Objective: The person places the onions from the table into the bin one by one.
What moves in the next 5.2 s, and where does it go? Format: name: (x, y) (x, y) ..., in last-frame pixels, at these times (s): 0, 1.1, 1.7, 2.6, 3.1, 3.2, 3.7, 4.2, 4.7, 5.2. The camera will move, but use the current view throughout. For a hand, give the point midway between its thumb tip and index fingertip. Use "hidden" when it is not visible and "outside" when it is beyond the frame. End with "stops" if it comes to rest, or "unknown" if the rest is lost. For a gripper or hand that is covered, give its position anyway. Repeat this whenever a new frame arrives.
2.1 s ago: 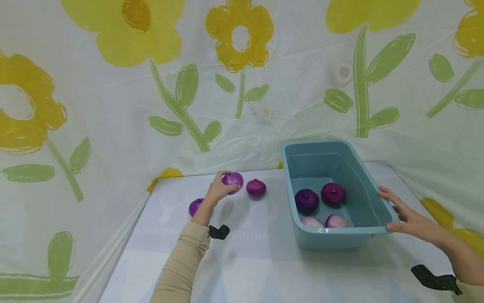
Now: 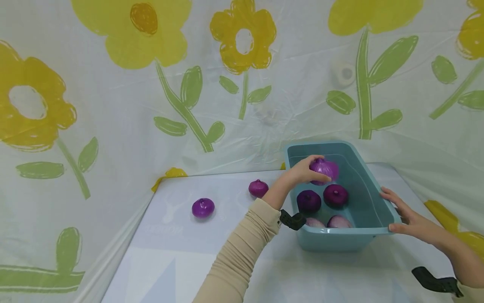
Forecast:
purple and white onion: (324, 171) (334, 214) stops
dark magenta onion: (259, 189) (259, 189) (260, 188) (261, 194) (259, 194) (259, 193) (255, 183) (257, 167) (282, 156) (311, 160)
left hand: (327, 168) (265, 166) (260, 187) (261, 196) (259, 195) (258, 194) (254, 183) (256, 166) (282, 156) (311, 159)

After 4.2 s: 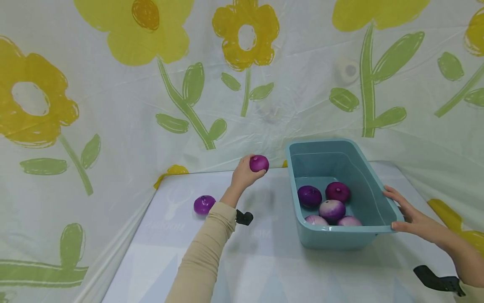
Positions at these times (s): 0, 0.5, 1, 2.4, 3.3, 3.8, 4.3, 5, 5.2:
dark magenta onion: (259, 164) (284, 154) (313, 158) (310, 205) stops
glossy purple onion: (204, 205) (204, 205) (204, 205) (204, 205) (208, 196) (210, 179) (218, 166) (241, 156) (251, 153)
left hand: (258, 163) (284, 153) (314, 157) (201, 185) (206, 195) (208, 177) (217, 164) (241, 152) (251, 149)

